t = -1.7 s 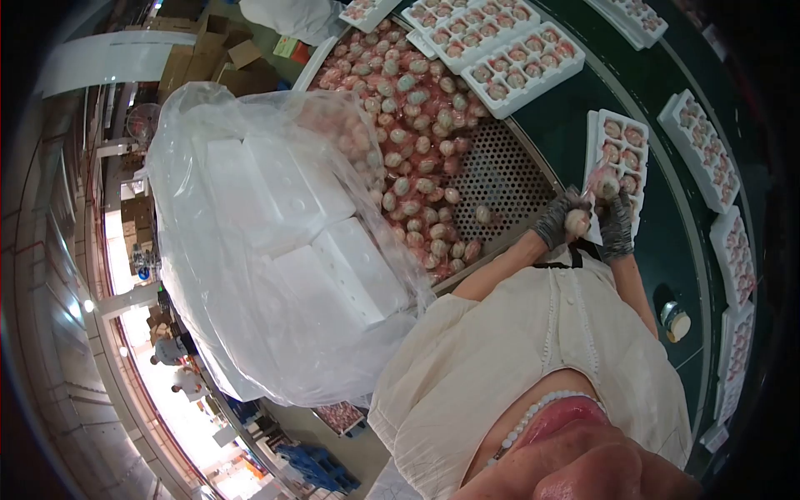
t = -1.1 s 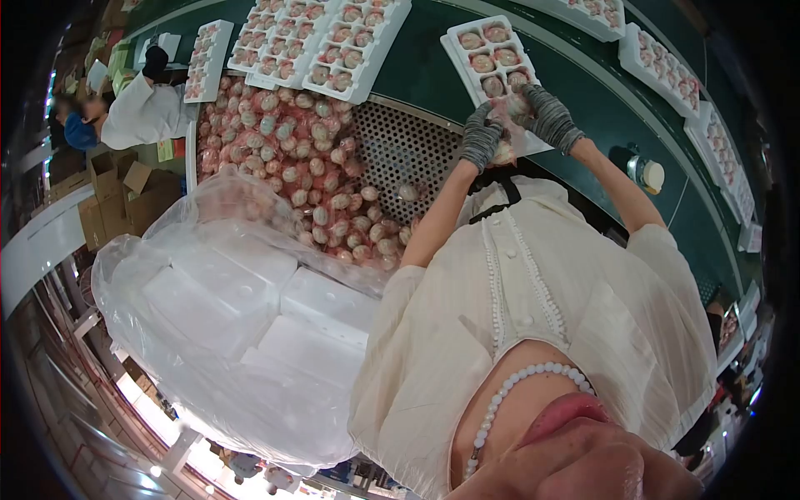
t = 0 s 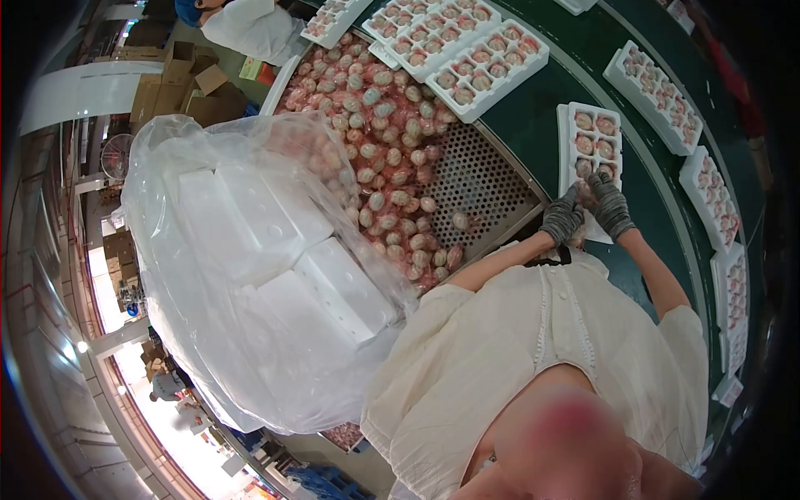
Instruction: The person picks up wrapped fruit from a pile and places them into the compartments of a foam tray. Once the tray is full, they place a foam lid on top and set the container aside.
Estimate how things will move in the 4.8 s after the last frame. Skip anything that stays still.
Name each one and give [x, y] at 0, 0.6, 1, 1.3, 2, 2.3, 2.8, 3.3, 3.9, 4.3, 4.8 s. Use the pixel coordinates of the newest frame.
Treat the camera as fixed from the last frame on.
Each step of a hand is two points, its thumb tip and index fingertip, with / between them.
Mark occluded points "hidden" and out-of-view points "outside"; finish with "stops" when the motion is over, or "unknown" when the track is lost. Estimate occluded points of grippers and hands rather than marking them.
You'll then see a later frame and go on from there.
plastic-wrapped round fruit: [576, 235] [574, 243] [577, 241] [577, 240] hidden hidden hidden [572, 212] [615, 223] [609, 228] [600, 225]
left hand: [575, 204]/[576, 185] [578, 213]/[577, 189] [579, 213]/[576, 186] [581, 211]/[577, 189] [579, 206]/[579, 196] [580, 205]/[579, 194] [580, 197]/[580, 196] [558, 182]/[562, 178] [596, 225]/[602, 216] [588, 233]/[596, 222] [588, 235]/[598, 224]
right hand: [585, 203]/[589, 176] [594, 202]/[598, 187] [594, 199]/[598, 191] [594, 199]/[598, 191] [593, 204]/[598, 196] [590, 193]/[600, 193] [585, 192]/[586, 192] [583, 215]/[582, 206] [610, 230]/[624, 218] [610, 236]/[618, 221] [601, 224]/[608, 221]

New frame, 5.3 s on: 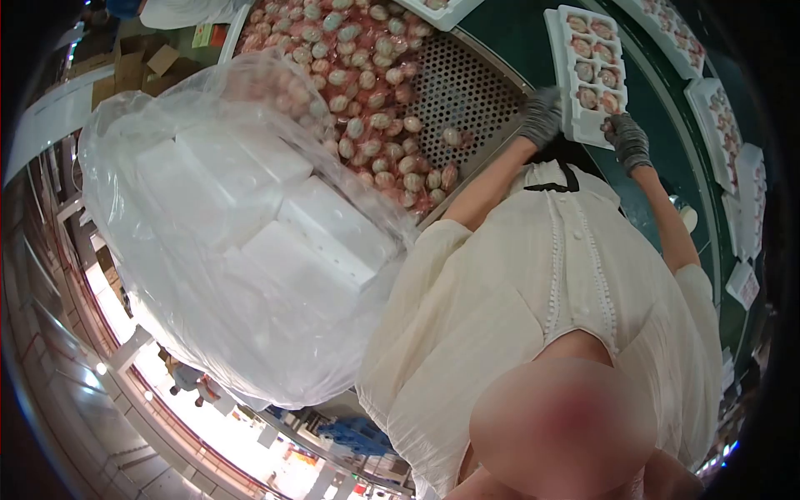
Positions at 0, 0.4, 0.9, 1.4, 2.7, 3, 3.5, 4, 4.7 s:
white foam compartment tray: [592, 72] [590, 69] [596, 69] [596, 69] [599, 65] [596, 67] [583, 69] [568, 33] outside
plastic-wrapped round fruit: [588, 97] [588, 97] [588, 97] [588, 97] [588, 97] [588, 97] [588, 97] [559, 51] [510, 11]
plastic-wrapped round fruit: [609, 127] [610, 121] [614, 124] [614, 124] [614, 124] [614, 124] [614, 124] [588, 80] [494, 28]
plastic-wrapped round fruit: [451, 136] [451, 133] [538, 111] [593, 133] [591, 125] [587, 121] [578, 118] [559, 75] [474, 13]
left hand: [557, 106]/[558, 97] [466, 143]/[456, 131] [528, 100]/[533, 95] [586, 117]/[582, 111] [583, 130]/[589, 120] [576, 124]/[584, 116] [546, 111]/[545, 103] [552, 68]/[536, 51] [409, 82]/[413, 82]
right hand: [608, 130]/[610, 127] [607, 128]/[611, 120] [551, 131]/[555, 91] [589, 149]/[605, 122] [595, 126]/[594, 123] [595, 122]/[598, 112] [604, 85]/[598, 88] [587, 50]/[581, 57] [517, 6]/[525, 30]

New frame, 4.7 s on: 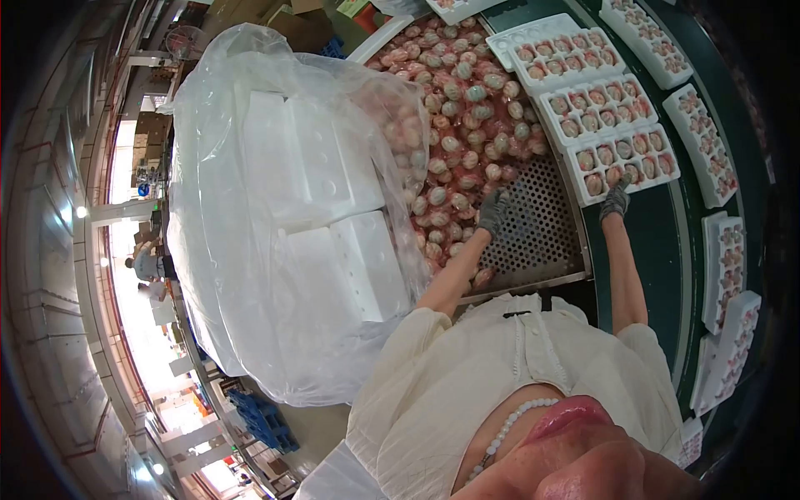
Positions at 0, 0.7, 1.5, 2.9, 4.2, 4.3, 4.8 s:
white foam lid: [379, 39] [379, 39] [379, 40] [537, 117] [582, 308] [590, 314] [593, 303]
left hand: [505, 192]/[507, 192] [394, 58]/[376, 54] [370, 69]/[362, 62] [516, 169]/[533, 168] [576, 310]/[576, 286] [572, 318]/[573, 297] [568, 309]/[572, 282]
right hand: [622, 176]/[615, 195] [611, 209]/[619, 204] [604, 219]/[621, 213] [642, 220]/[649, 212] [576, 256]/[577, 230] [598, 222]/[596, 202] [563, 268]/[559, 247]

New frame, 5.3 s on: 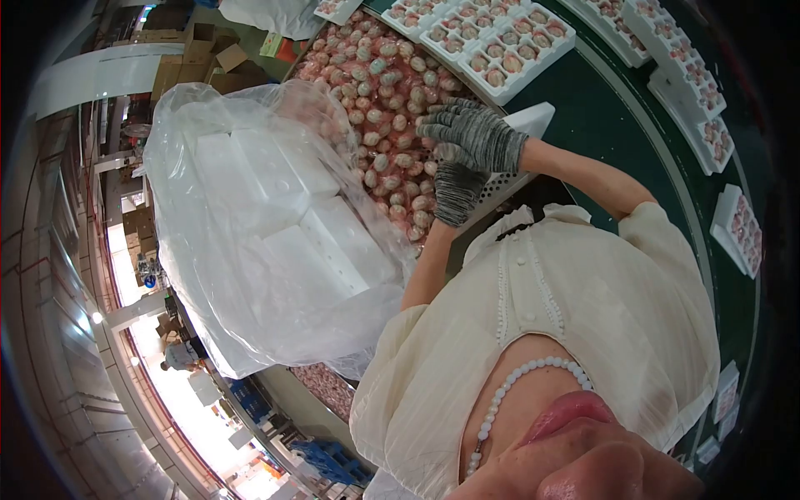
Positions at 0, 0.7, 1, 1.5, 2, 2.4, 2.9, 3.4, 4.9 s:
white foam lid: [510, 150] [532, 147] [521, 161] [507, 134] [515, 145] [530, 157] [546, 150] [529, 160] [563, 27]
left hand: [488, 171]/[476, 149] [492, 157]/[481, 134] [495, 164]/[479, 155] [485, 158]/[477, 146] [485, 149]/[462, 130] [476, 113]/[463, 103] [488, 115]/[478, 108] [433, 89]/[455, 100] [547, 51]/[515, 26]
right hand: [442, 149]/[429, 130] [470, 137]/[448, 90] [451, 142]/[437, 103] [454, 163]/[435, 122] [494, 108]/[476, 94] [485, 120]/[484, 113] [499, 105]/[503, 103] [501, 105]/[506, 114] [579, 54]/[565, 57]

